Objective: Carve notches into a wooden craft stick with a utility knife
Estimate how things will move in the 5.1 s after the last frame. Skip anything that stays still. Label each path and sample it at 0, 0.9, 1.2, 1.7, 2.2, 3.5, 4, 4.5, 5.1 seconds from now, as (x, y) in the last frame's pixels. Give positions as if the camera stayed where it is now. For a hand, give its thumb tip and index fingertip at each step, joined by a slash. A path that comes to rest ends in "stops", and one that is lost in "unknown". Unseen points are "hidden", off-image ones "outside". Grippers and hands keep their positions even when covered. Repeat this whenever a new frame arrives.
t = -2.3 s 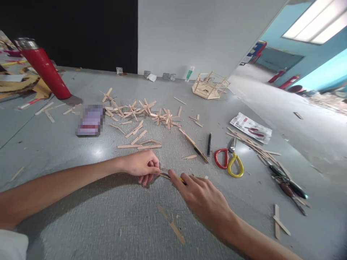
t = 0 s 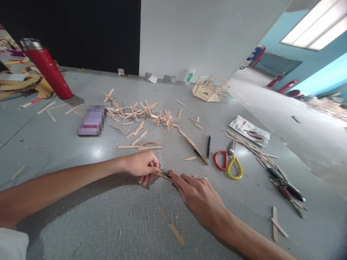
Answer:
notched wooden craft stick: (164, 176) (164, 175) (162, 174) (163, 175) (163, 173) (178, 156) (180, 159) (162, 168) (168, 172)
yellow utility knife: (179, 180) (188, 186) (190, 186) (192, 188) (196, 190) (213, 195) (202, 187) (180, 175) (188, 185)
left hand: (167, 176)/(155, 178) (166, 175)/(155, 177) (167, 174)/(155, 177) (168, 175)/(155, 177) (164, 170)/(155, 176) (171, 168)/(165, 175) (173, 172)/(165, 175) (165, 170)/(161, 175) (178, 170)/(169, 173)
right hand: (184, 185)/(170, 173) (184, 183)/(171, 177) (183, 182)/(174, 181) (184, 184)/(176, 185) (184, 184)/(171, 173) (206, 190)/(198, 178) (202, 189)/(192, 179) (188, 181)/(176, 167) (174, 186)/(185, 197)

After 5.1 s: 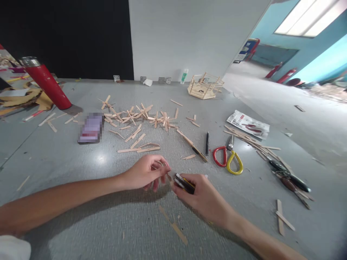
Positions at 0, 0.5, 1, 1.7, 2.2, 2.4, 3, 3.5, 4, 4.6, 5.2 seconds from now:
yellow utility knife: (187, 184) (175, 178) (176, 179) (182, 183) (181, 182) (180, 181) (181, 179) (187, 182) (188, 184) (173, 175) (177, 176)
left hand: (175, 169)/(168, 173) (161, 161)/(157, 169) (163, 167)/(155, 174) stops
right hand: (173, 185)/(185, 196) (184, 182)/(173, 172) (190, 188)/(170, 172) (188, 186)/(169, 172) (185, 184)/(172, 176) (185, 184)/(172, 176) (187, 183)/(169, 172) (182, 181)/(170, 174) (184, 181)/(175, 179) (188, 181)/(170, 171) (186, 181)/(168, 170)

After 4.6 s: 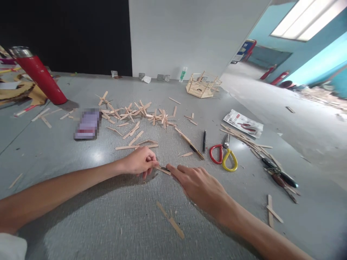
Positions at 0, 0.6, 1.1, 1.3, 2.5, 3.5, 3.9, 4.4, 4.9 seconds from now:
notched wooden craft stick: (163, 170) (163, 169) (161, 168) (160, 167) (162, 168) (162, 168) (163, 160) (180, 170) (178, 170)
yellow utility knife: (171, 171) (175, 173) (185, 177) (185, 178) (177, 172) (179, 175) (186, 171) (191, 181) (193, 182)
left hand: (161, 163)/(154, 170) (160, 164)/(153, 169) (160, 163)/(153, 170) (160, 163)/(153, 169) (163, 165)/(153, 169) (161, 164)/(153, 169) (161, 158)/(155, 166) (167, 190)/(172, 184) (166, 180)/(169, 179)
right hand: (185, 177)/(168, 167) (183, 178)/(166, 167) (180, 175)/(167, 166) (178, 177)/(168, 167) (183, 177)/(166, 166) (184, 177)/(171, 172) (179, 172)/(169, 159) (186, 184)/(189, 171) (187, 183)/(195, 170)

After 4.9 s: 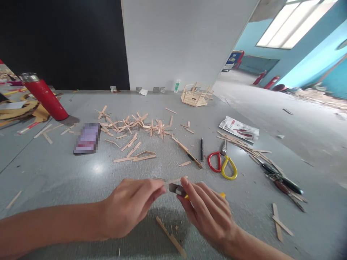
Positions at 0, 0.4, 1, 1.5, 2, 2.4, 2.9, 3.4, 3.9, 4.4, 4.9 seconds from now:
notched wooden craft stick: (172, 182) (168, 174) (170, 169) (166, 168) (159, 182) (158, 182) (158, 183) (157, 183) (157, 181) (172, 173) (183, 195)
yellow utility knife: (188, 194) (190, 191) (188, 183) (181, 174) (174, 184) (173, 185) (173, 185) (183, 193) (185, 192) (200, 192) (196, 214)
left hand: (160, 193)/(164, 192) (160, 171)/(155, 184) (159, 174)/(156, 184) (161, 171)/(156, 181) (154, 182)/(149, 190) (153, 182)/(148, 190) (154, 182)/(148, 191) (154, 181)/(147, 188) (154, 180)/(148, 188) (167, 176)/(165, 190) (180, 200)/(174, 224)
right hand: (184, 195)/(187, 182) (186, 189)/(184, 173) (182, 182)/(178, 171) (185, 181)/(176, 171) (177, 188)/(167, 181) (176, 190)/(166, 183) (176, 191)/(165, 183) (179, 191)/(164, 180) (178, 190)/(165, 180) (187, 186)/(185, 168) (178, 199)/(174, 207)

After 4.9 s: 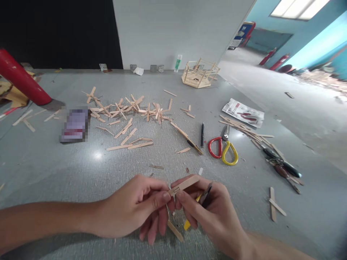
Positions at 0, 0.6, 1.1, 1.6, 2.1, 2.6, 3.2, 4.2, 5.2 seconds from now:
notched wooden craft stick: (182, 186) (183, 190) (160, 168) (156, 164) (155, 167) (155, 168) (154, 168) (155, 168) (165, 171)
yellow utility knife: (197, 207) (198, 204) (179, 165) (174, 171) (171, 173) (168, 176) (168, 180) (164, 175) (176, 167)
left hand: (179, 193)/(171, 216) (174, 196)/(168, 219) (153, 168)/(148, 179) (152, 164)/(143, 173) (152, 166)/(143, 174) (151, 168)/(143, 174) (151, 168)/(143, 174) (151, 168)/(143, 174) (157, 168)/(153, 174)
right hand: (176, 191)/(172, 199) (178, 196)/(173, 199) (184, 168)/(176, 164) (183, 174)/(165, 162) (181, 175)/(162, 164) (177, 174)/(159, 164) (179, 177)/(161, 169) (177, 173)/(163, 170) (176, 163)/(166, 157)

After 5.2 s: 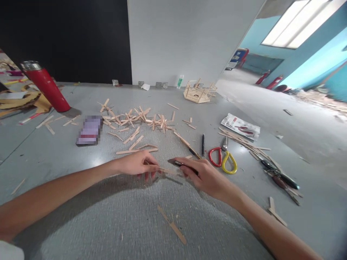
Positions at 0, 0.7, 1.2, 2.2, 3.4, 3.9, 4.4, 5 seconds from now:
notched wooden craft stick: (170, 174) (160, 174) (157, 174) (159, 173) (160, 172) (157, 174) stops
yellow utility knife: (182, 165) (169, 170) (168, 169) (197, 169) stops
slim dark carving tool: (192, 150) (192, 150) (192, 150) (191, 148) (169, 174) (168, 177) stops
left hand: (163, 171)/(159, 177) (157, 170)/(155, 176) (156, 173)/(155, 174) (156, 169)/(149, 173) (155, 173)/(149, 179) stops
right hand: (180, 167)/(170, 162) (180, 179)/(170, 171) (177, 178)/(170, 170) (193, 149)/(193, 151) (176, 178)/(168, 177) (176, 182)/(161, 172) stops

